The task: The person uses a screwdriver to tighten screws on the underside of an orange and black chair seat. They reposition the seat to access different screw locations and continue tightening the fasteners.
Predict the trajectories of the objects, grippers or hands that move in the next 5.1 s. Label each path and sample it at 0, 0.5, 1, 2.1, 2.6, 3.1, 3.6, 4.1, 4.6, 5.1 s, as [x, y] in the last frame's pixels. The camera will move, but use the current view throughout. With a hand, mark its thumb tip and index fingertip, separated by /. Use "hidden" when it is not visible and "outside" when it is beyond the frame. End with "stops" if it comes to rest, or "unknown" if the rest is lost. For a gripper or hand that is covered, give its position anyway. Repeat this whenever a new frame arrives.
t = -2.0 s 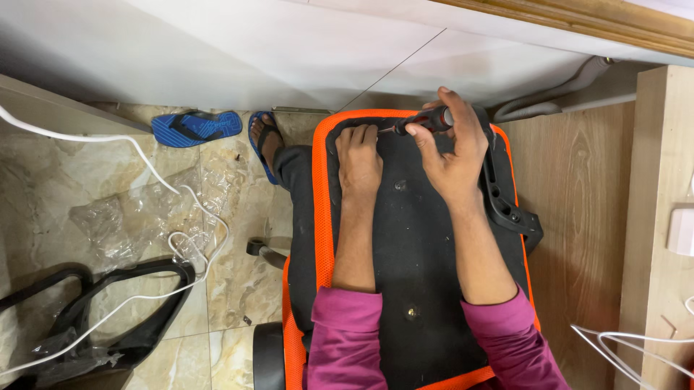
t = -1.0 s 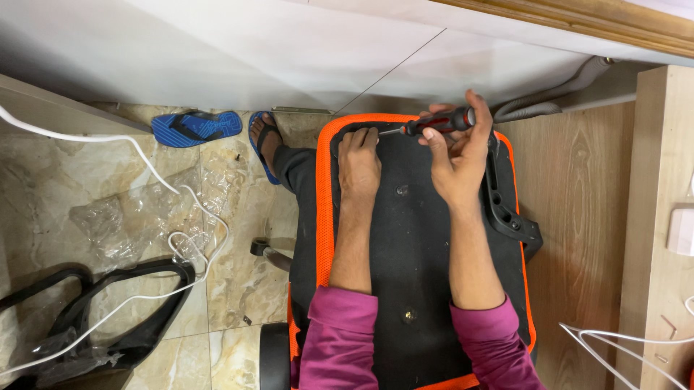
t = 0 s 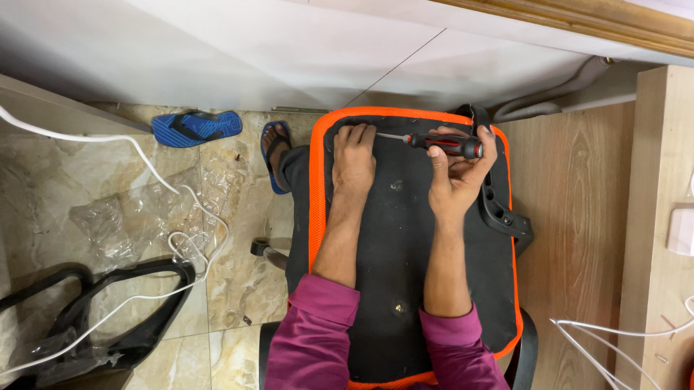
black and red screwdriver: [433, 142] [424, 151] [428, 138] [416, 127] [415, 125] [427, 119] [417, 119] [415, 118] [422, 118] [420, 119]
orange and black chair seat: [412, 244] [414, 258] [414, 258] [406, 253] stops
left hand: [364, 150]/[372, 127] [372, 161]/[383, 140] [377, 158]/[382, 140] [364, 148]/[367, 135] [369, 144]/[366, 135] [373, 140]/[369, 133] [369, 138]/[366, 129] [365, 141]/[366, 126] [367, 146]/[367, 129] [370, 140]/[367, 130]
right hand: [432, 148]/[481, 125] [415, 158]/[454, 130] [413, 144]/[457, 111] [419, 139]/[448, 95] [413, 131]/[445, 96] [426, 117]/[461, 82] [409, 125]/[449, 84] [423, 130]/[437, 85] [413, 116]/[451, 84] [420, 126]/[451, 84]

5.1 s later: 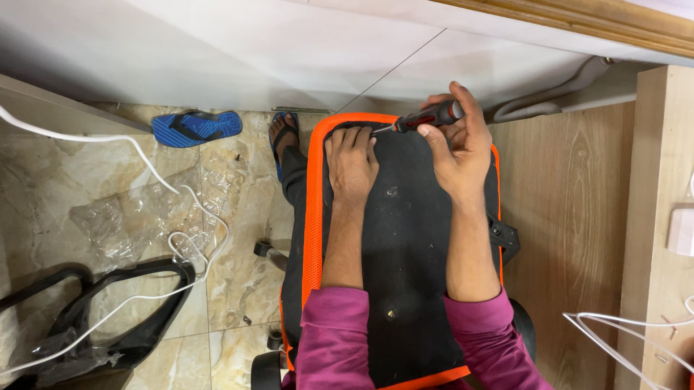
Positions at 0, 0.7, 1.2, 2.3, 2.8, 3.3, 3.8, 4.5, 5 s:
left hand: [371, 140]/[368, 131] [371, 137]/[367, 130] [373, 136]/[368, 129] [389, 134]/[378, 126] [378, 135]/[384, 124] [379, 133]/[384, 127] [384, 140]/[387, 123] [380, 139]/[385, 122] [377, 137]/[383, 124]
right hand: [421, 126]/[452, 85] [417, 131]/[452, 91] [419, 123]/[456, 86] [439, 126]/[459, 95] [437, 122]/[458, 87] [436, 134]/[453, 99] [431, 146]/[453, 101] [437, 132]/[442, 107] [426, 131]/[440, 98]

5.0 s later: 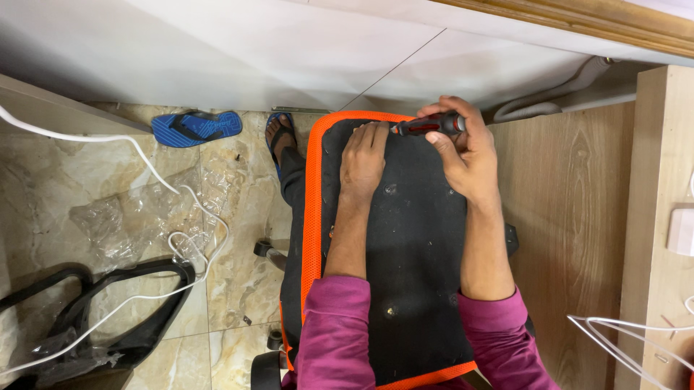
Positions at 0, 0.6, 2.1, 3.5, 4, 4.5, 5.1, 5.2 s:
black and red screwdriver: [424, 126] [421, 125] [421, 135] stops
right hand: [426, 130]/[440, 97] [418, 133]/[437, 98] [413, 143]/[443, 120] [419, 150]/[428, 123] [423, 159]/[438, 126] [426, 156]/[439, 130] [418, 149]/[432, 120] [416, 141]/[441, 116]

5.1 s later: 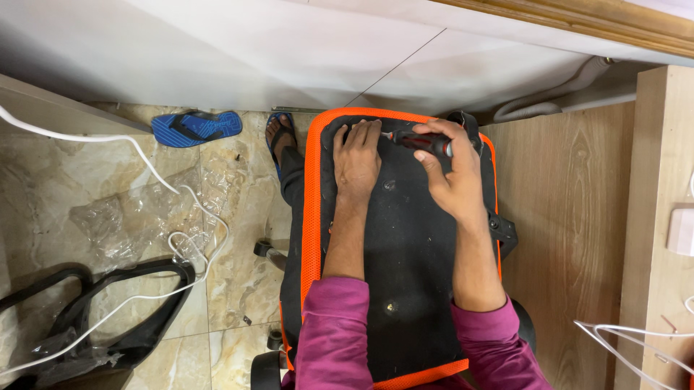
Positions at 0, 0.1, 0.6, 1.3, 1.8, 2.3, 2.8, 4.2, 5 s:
left hand: [369, 141]/[375, 121] [372, 137]/[376, 122] [369, 140]/[377, 121] [368, 138]/[377, 123] [373, 134]/[377, 125] [373, 135]/[373, 119] [370, 136]/[376, 123] [373, 141]/[378, 124] [381, 132]/[377, 124]
right hand: [417, 149]/[431, 120] [415, 141]/[440, 116] [410, 141]/[440, 114] [418, 141]/[444, 113] [416, 142]/[441, 121] [405, 159]/[431, 123] [413, 153]/[423, 129] [401, 123]/[435, 122] [412, 149]/[417, 128]

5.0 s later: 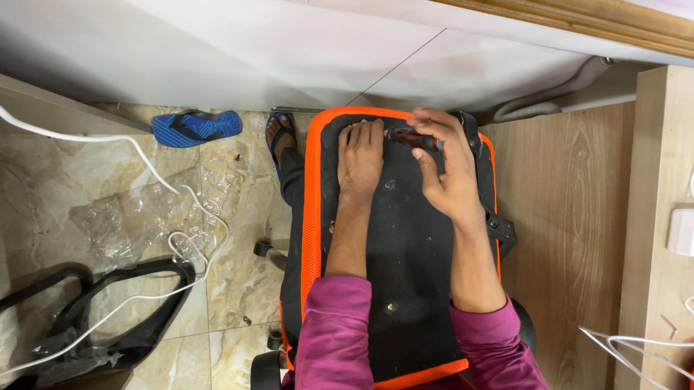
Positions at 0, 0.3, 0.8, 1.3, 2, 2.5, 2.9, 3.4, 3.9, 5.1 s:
black and red screwdriver: [414, 139] [421, 127] [419, 118] [413, 115] [430, 119] [429, 113] [430, 111] [430, 112] [430, 112] [432, 119]
left hand: [381, 132]/[378, 124] [375, 131]/[377, 123] [379, 128]/[375, 120] [376, 128]/[373, 121] [370, 131]/[373, 123] [370, 129]/[370, 123] [367, 129]/[368, 123] [371, 128]/[369, 125] [371, 126]/[368, 124] [364, 133]/[370, 123]
right hand: [413, 149]/[418, 128] [416, 124]/[442, 106] [408, 122]/[441, 88] [410, 122]/[434, 92] [443, 120]/[454, 97] [438, 116]/[458, 80] [441, 119]/[462, 78] [444, 124]/[462, 83] [445, 119]/[464, 82] [450, 121]/[460, 96]

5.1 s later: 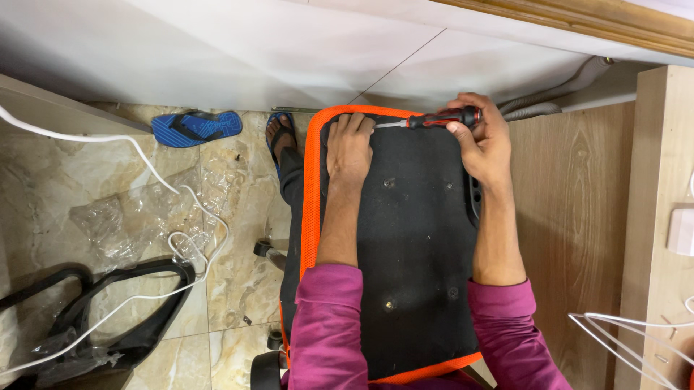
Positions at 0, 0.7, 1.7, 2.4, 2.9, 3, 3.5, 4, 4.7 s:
left hand: [363, 134]/[370, 124] [367, 136]/[375, 119] [359, 140]/[366, 122] [365, 137]/[374, 125] [365, 132]/[371, 123] [361, 138]/[369, 123] [369, 129]/[368, 114] [371, 126]/[370, 123] [378, 127]/[378, 116]

